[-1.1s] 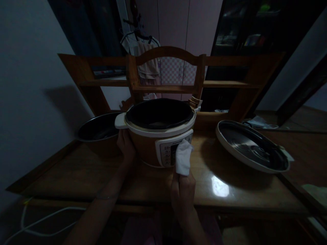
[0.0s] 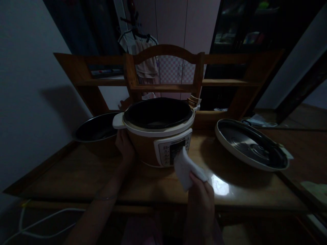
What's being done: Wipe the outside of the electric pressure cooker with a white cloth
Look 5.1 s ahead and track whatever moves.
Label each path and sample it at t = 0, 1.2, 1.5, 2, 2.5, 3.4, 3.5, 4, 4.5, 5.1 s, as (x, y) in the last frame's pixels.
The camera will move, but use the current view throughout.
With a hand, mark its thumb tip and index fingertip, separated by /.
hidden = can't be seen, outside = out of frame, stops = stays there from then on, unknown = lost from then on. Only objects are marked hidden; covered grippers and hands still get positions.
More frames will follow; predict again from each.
white cloth: (187, 168) (181, 164) (191, 166) (187, 151) (182, 159) (198, 162) (201, 163) (180, 163) (213, 162) (186, 158)
right hand: (191, 183)/(187, 175) (180, 178)/(173, 167) (192, 176)/(188, 172) (181, 163)/(177, 154) (178, 174)/(176, 157) unknown

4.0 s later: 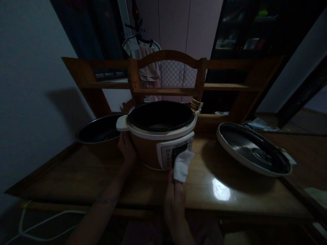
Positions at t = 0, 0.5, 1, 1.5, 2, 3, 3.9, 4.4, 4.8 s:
white cloth: (182, 166) (216, 166) (188, 162) (193, 168) (184, 172) (166, 180) (198, 173) (209, 161) (184, 147)
right hand: (170, 175)/(172, 164) (208, 175)/(210, 167) (178, 172)/(178, 163) (192, 186)/(191, 172) unknown

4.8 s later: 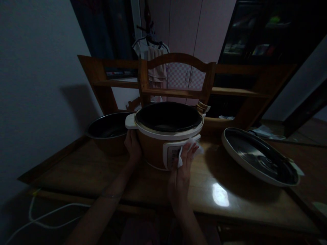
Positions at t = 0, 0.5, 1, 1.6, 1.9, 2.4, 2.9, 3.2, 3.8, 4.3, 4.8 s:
white cloth: (189, 148) (187, 157) (192, 167) (192, 154) (192, 155) (192, 160) (191, 152) (192, 153) stops
right hand: (178, 162)/(187, 145) (179, 172)/(185, 153) (187, 175)/(195, 160) (184, 163)/(194, 148) (185, 166)/(194, 149) (187, 170)/(193, 153) (183, 164)/(192, 146) (183, 166)/(191, 148) (184, 169)/(191, 151) (184, 163)/(192, 146) (186, 168)/(192, 149)

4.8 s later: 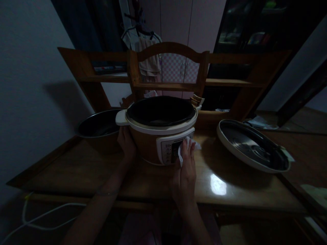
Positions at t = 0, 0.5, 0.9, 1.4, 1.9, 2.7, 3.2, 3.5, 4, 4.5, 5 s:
white cloth: (186, 148) (185, 149) (185, 150) (185, 152) (184, 153) (186, 156) (187, 156) (197, 160) (188, 146) (188, 147) (187, 149)
right hand: (181, 162)/(186, 143) (183, 163)/(185, 144) (183, 165)/(184, 145) (182, 167)/(184, 146) (180, 168)/(185, 149) (180, 166)/(187, 150) (182, 166)/(186, 150) (204, 163)/(198, 152) (177, 156)/(187, 140) (180, 160)/(186, 143) unknown

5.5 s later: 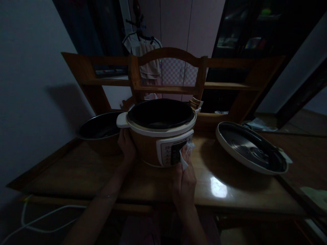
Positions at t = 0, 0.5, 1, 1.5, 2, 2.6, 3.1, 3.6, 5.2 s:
white cloth: (186, 153) (185, 156) (186, 159) (192, 165) (187, 167) (179, 170) (165, 177) (157, 186) (170, 179)
right hand: (179, 166)/(185, 149) (179, 169)/(185, 152) (181, 171)/(182, 156) (200, 166)/(196, 158) (192, 168)/(187, 159) (172, 179)/(176, 166) (160, 190)/(164, 172) (159, 199)/(158, 186) (176, 186)/(170, 169)

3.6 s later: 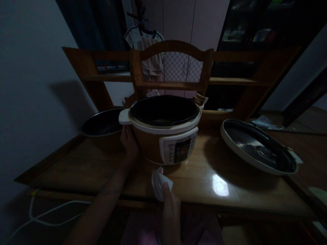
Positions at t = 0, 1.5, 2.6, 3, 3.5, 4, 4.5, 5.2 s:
white cloth: (160, 184) (173, 177) (161, 181) (167, 145) (169, 157) (175, 172) (179, 158) (169, 154)
right hand: (162, 197)/(161, 184) (179, 184)/(174, 167) (164, 186)/(158, 171) (158, 166)/(153, 147) (169, 179)/(158, 166) (183, 181)/(171, 175) (178, 187)/(172, 165) (167, 177)/(161, 159)

